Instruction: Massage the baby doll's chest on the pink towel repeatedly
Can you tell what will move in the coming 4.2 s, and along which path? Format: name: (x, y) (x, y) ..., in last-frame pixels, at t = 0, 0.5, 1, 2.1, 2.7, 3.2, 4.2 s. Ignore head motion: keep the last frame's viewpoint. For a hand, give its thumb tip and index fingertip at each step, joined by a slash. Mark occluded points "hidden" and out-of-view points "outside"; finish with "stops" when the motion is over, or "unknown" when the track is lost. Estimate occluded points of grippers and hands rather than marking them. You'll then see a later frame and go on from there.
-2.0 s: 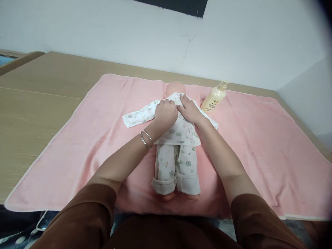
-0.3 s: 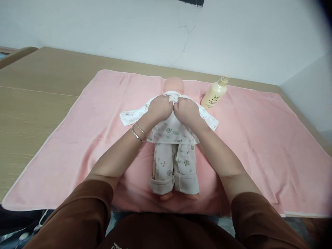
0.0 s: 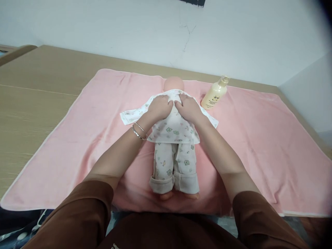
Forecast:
left hand: (171, 101)/(169, 103) (171, 101)/(170, 100) (167, 93)/(169, 90) (171, 93)/(170, 87) (176, 79)/(169, 84) (217, 50)/(215, 65) (176, 77)/(193, 70)
right hand: (176, 101)/(178, 98) (176, 101)/(179, 93) (175, 104)/(172, 96) (177, 102)/(172, 94) (259, 68)/(258, 55) (223, 84)/(225, 65) (222, 85)/(217, 76)

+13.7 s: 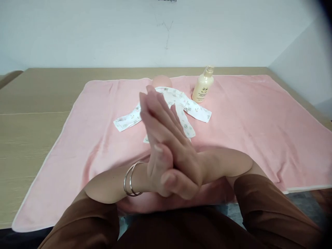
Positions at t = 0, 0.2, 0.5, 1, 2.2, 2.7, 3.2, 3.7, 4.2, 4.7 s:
right hand: (163, 175)/(144, 102) (179, 132)/(160, 82) (187, 106)/(167, 78) (180, 97)/(170, 61) (165, 101)/(167, 91) (166, 101)/(168, 92) (165, 103)/(168, 92) (165, 103)/(166, 93) (167, 98)/(168, 91) (168, 97)/(168, 94)

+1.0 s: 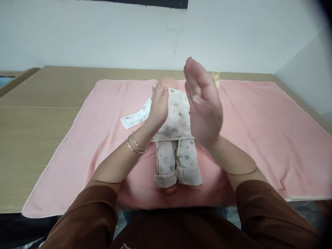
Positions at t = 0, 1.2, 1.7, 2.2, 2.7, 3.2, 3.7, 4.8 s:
left hand: (165, 86)/(166, 81) (162, 100)/(166, 96) (164, 101)/(166, 96) (163, 101)/(166, 96) (163, 101)/(166, 97) (164, 101)/(165, 96) (169, 104)/(166, 96) (169, 106)/(169, 106)
right hand: (188, 98)/(181, 65) (170, 102)/(173, 93) (171, 102)/(174, 93) (170, 104)/(173, 94) (170, 104)/(172, 94) (172, 99)/(174, 93) (173, 98)/(174, 96) (172, 100)/(175, 97)

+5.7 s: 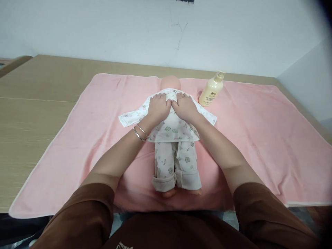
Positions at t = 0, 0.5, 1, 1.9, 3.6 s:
left hand: (168, 100)/(166, 96) (168, 99)/(168, 100) (169, 101)/(167, 99) (168, 98)/(168, 98) (147, 82)/(152, 74)
right hand: (173, 100)/(176, 96) (173, 100)/(176, 95) (173, 99)/(177, 92) (175, 102)/(174, 102) (164, 107)/(163, 95)

